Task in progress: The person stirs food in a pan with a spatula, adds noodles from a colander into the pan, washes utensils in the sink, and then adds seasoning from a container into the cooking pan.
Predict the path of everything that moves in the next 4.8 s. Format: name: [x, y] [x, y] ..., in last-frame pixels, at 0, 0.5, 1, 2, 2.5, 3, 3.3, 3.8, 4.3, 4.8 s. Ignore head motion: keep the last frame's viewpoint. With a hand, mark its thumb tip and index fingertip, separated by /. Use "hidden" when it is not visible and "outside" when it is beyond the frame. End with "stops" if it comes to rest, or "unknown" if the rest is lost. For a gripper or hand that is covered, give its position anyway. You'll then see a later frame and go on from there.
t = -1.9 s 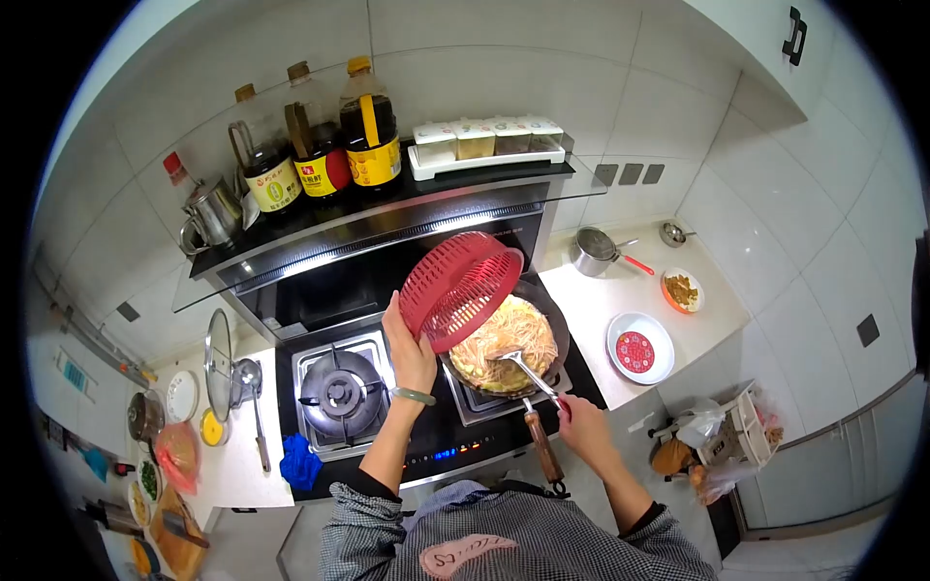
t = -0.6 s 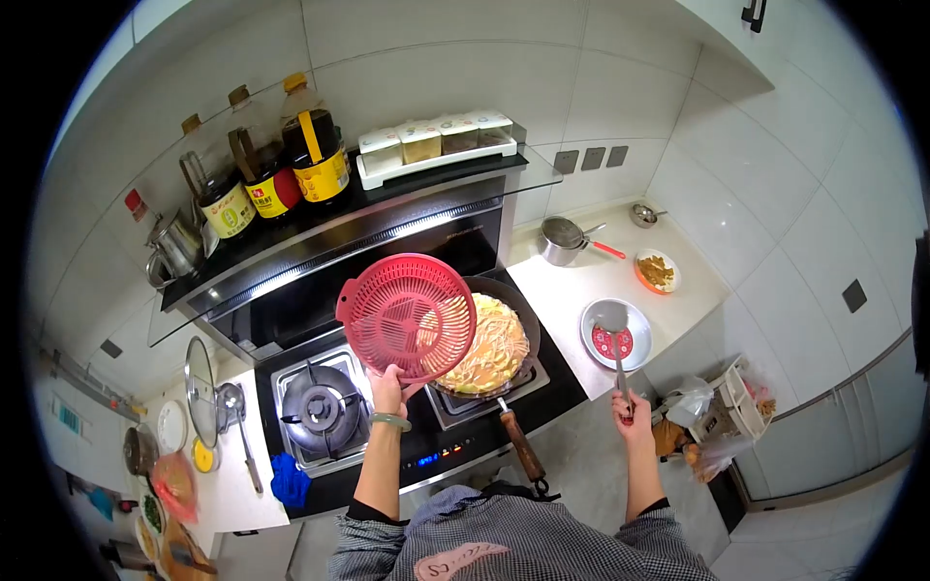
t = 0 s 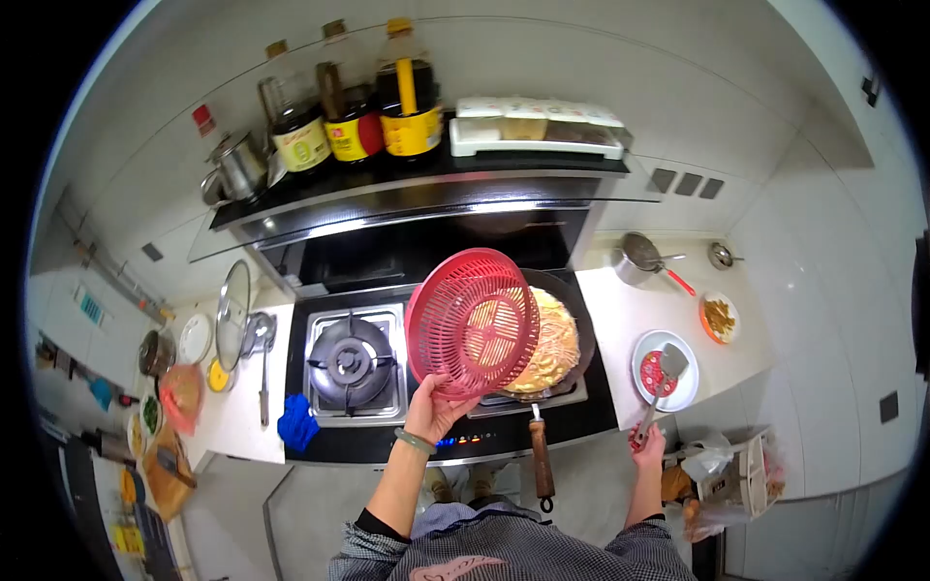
red plastic colander: [471, 324] [293, 419] [203, 580] outside outside outside outside outside [158, 578] [148, 536]
metal spatula: [658, 392] [555, 513] hidden hidden hidden hidden hidden hidden hidden hidden
left hand: [441, 376]/[457, 371] [282, 490]/[298, 469] outside unknown
right hand: [655, 422]/[642, 420] [561, 474]/[556, 471] [356, 519]/[354, 521] outside outside outside outside outside [152, 575]/[153, 574] [150, 543]/[150, 542]

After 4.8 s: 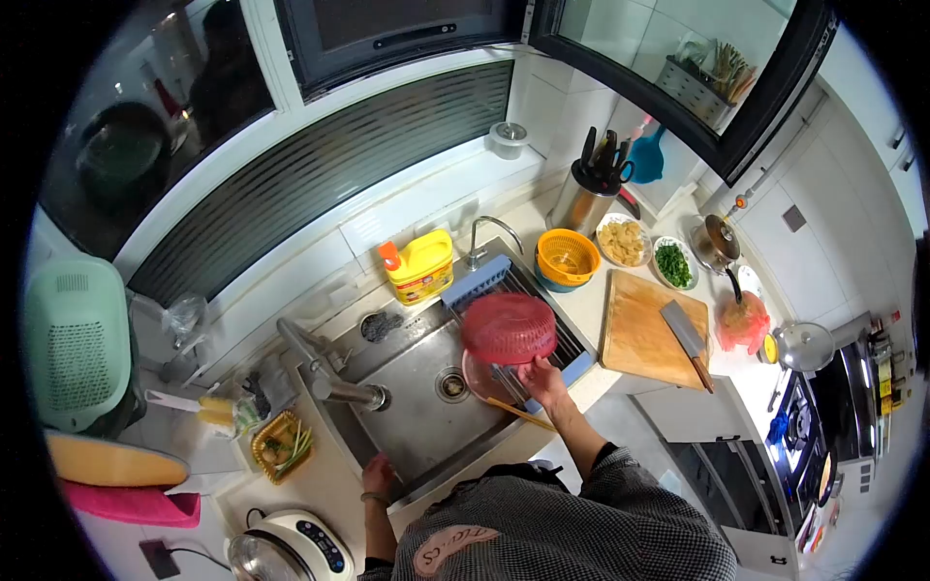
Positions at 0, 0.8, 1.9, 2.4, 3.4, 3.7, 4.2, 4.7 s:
cleaver with wooden handle: [686, 340] [686, 340] [686, 340] [686, 340] [683, 340] [674, 337] [445, 413] [396, 410]
pink hand towel: [131, 504] [131, 504] [130, 519] [140, 534] [110, 505] stops
left hand: [381, 457]/[383, 453] [388, 471]/[380, 454] [178, 579]/[162, 548] outside/[221, 566] [472, 523]/[467, 524] [452, 538]/[450, 539] [357, 394]/[340, 371] [419, 415]/[410, 390]
right hand: [536, 354]/[532, 351] [418, 446]/[419, 448] outside/[170, 580] outside/[171, 564] [685, 377]/[699, 365] [671, 375]/[675, 366] [493, 428]/[491, 414] [439, 424]/[438, 410]

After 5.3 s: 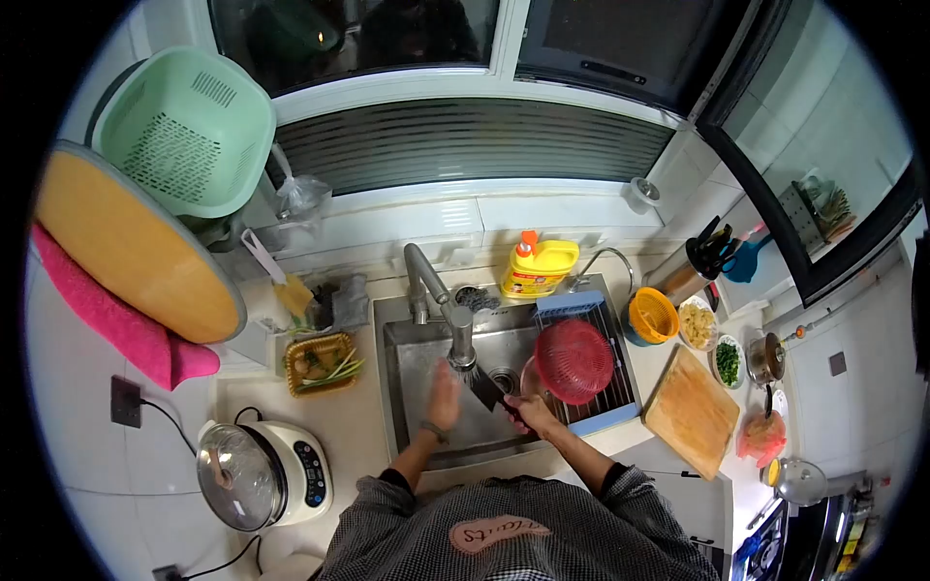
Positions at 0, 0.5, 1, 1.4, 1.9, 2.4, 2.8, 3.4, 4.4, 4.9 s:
cleaver with wooden handle: [491, 392] [487, 396] [483, 393] [520, 399] [522, 398] [699, 401] [704, 416] [697, 409] stops
pair of wooden chopsticks: [560, 434] [560, 434] [560, 434] [560, 434] [560, 434] [560, 434] [560, 434] [559, 425] [479, 401] [500, 403]
left hand: [456, 385]/[446, 365] [458, 376]/[446, 356] [447, 350]/[447, 338] [441, 331]/[445, 328] [427, 405]/[427, 392] [445, 422]/[444, 409] [448, 432]/[446, 418] [462, 437]/[461, 411] [455, 407]/[462, 403] [438, 352]/[440, 329]
right hand: [507, 397]/[506, 406] [511, 398]/[504, 415] [502, 395]/[496, 409] [519, 405]/[523, 411] [540, 417]/[544, 416] [677, 444]/[685, 436] [673, 424]/[687, 420] [573, 464]/[597, 440] [510, 446]/[503, 443] [516, 423]/[507, 421]

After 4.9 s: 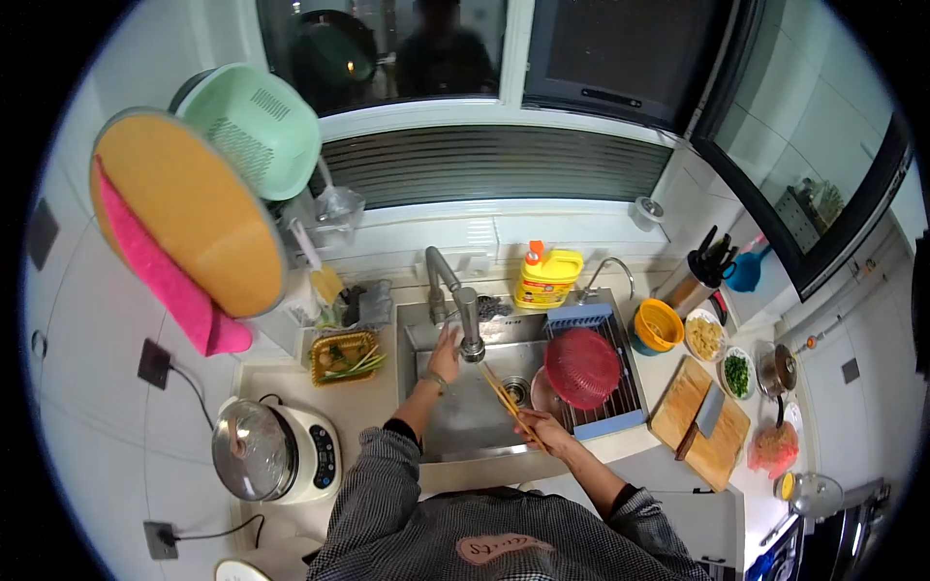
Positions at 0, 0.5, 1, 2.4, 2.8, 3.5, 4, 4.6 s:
pair of wooden chopsticks: [510, 405] [489, 391] [484, 396] [531, 408] [542, 421] [547, 434] [678, 438] [786, 501]
left hand: [453, 351]/[455, 330] [475, 379]/[476, 371] [481, 364]/[482, 364] [466, 423]/[459, 419] [463, 441]/[458, 434] [458, 441]/[455, 435] [452, 430]/[444, 396] [528, 399]/[512, 381]
right hand: [521, 414]/[513, 414] [493, 397]/[488, 397] [490, 397]/[482, 403] [557, 443]/[553, 427] [562, 455]/[558, 430] [565, 470]/[565, 441] [680, 486]/[692, 468] [774, 522]/[782, 516]

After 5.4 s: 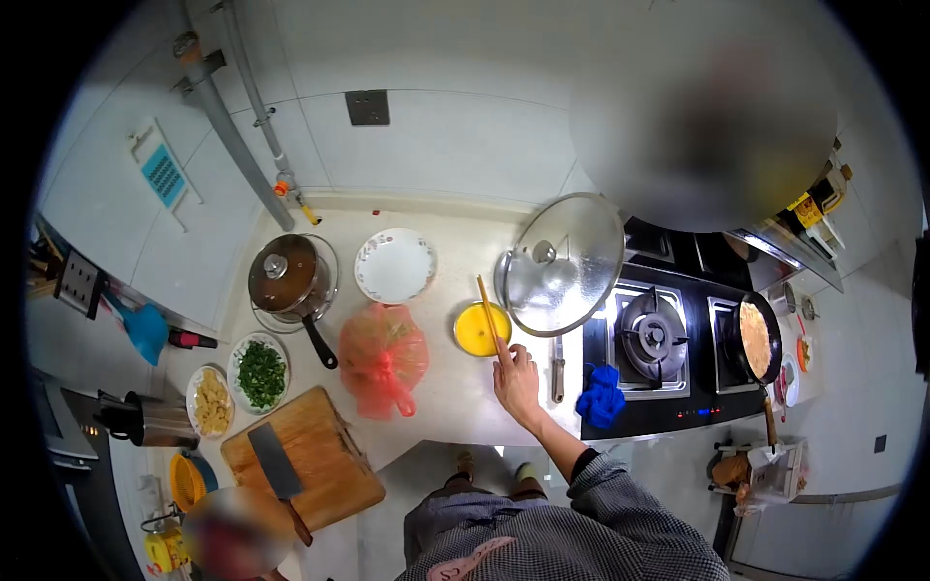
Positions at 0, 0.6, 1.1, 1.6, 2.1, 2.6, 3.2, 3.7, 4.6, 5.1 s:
pair of wooden chopsticks: [491, 322] [497, 343] stops
blue cleaning cloth: [600, 397] [596, 399] [648, 430] [646, 398] [582, 293] [672, 290] [694, 321] [669, 410] [606, 406] [606, 406]
red plastic bag of food: [382, 359] [382, 359] [382, 359] [382, 359] [382, 359] [382, 359] [382, 359] [382, 359] [392, 352] [454, 438]
left hand: [236, 533]/[219, 527] [360, 489]/[338, 479] [664, 447]/[662, 422] [666, 404]/[671, 386] [609, 300]/[601, 287] [696, 304]/[689, 295] [716, 332]/[716, 320] [698, 418]/[698, 402] [402, 367]/[369, 358] [434, 449]/[411, 445]
right hand: [504, 367]/[506, 342] [598, 397]/[600, 384] [666, 419]/[655, 412] [681, 422]/[656, 424] [709, 406]/[697, 411] [739, 404]/[727, 406] [766, 415]/[756, 417] [767, 415]/[757, 418] [718, 402]/[707, 405] [726, 414]/[715, 417]

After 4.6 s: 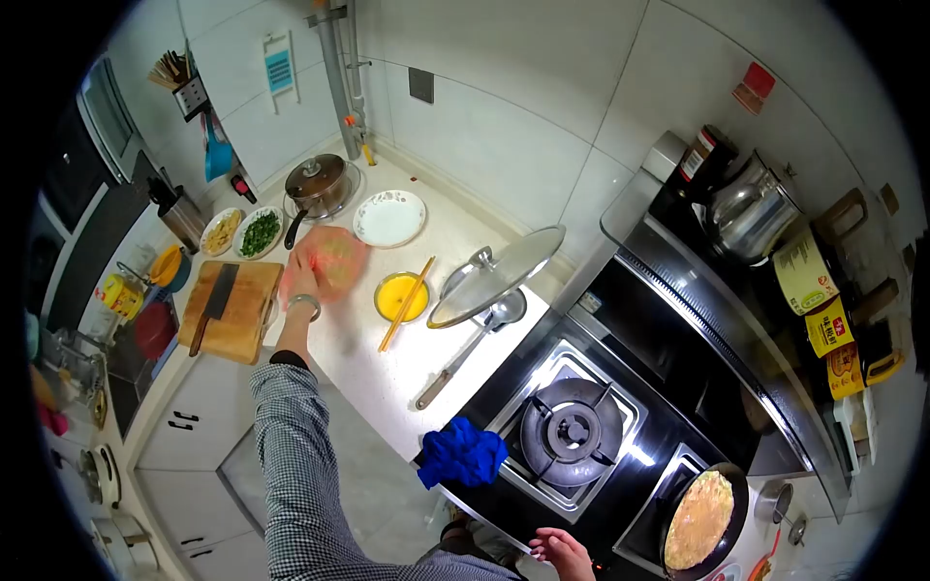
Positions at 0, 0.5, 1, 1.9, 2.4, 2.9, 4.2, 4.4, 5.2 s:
metal spatula: outside outside outside outside outside outside [740, 526] [723, 529] outside
red plastic bag of food: [327, 264] [306, 347] outside outside outside outside stops
left hand: [315, 269]/[298, 245] [275, 325]/[266, 311] outside outside outside outside outside stops
right hand: [555, 539]/[542, 531] [548, 558]/[535, 550] outside outside outside outside [738, 560]/[739, 552] [728, 565]/[730, 557] outside

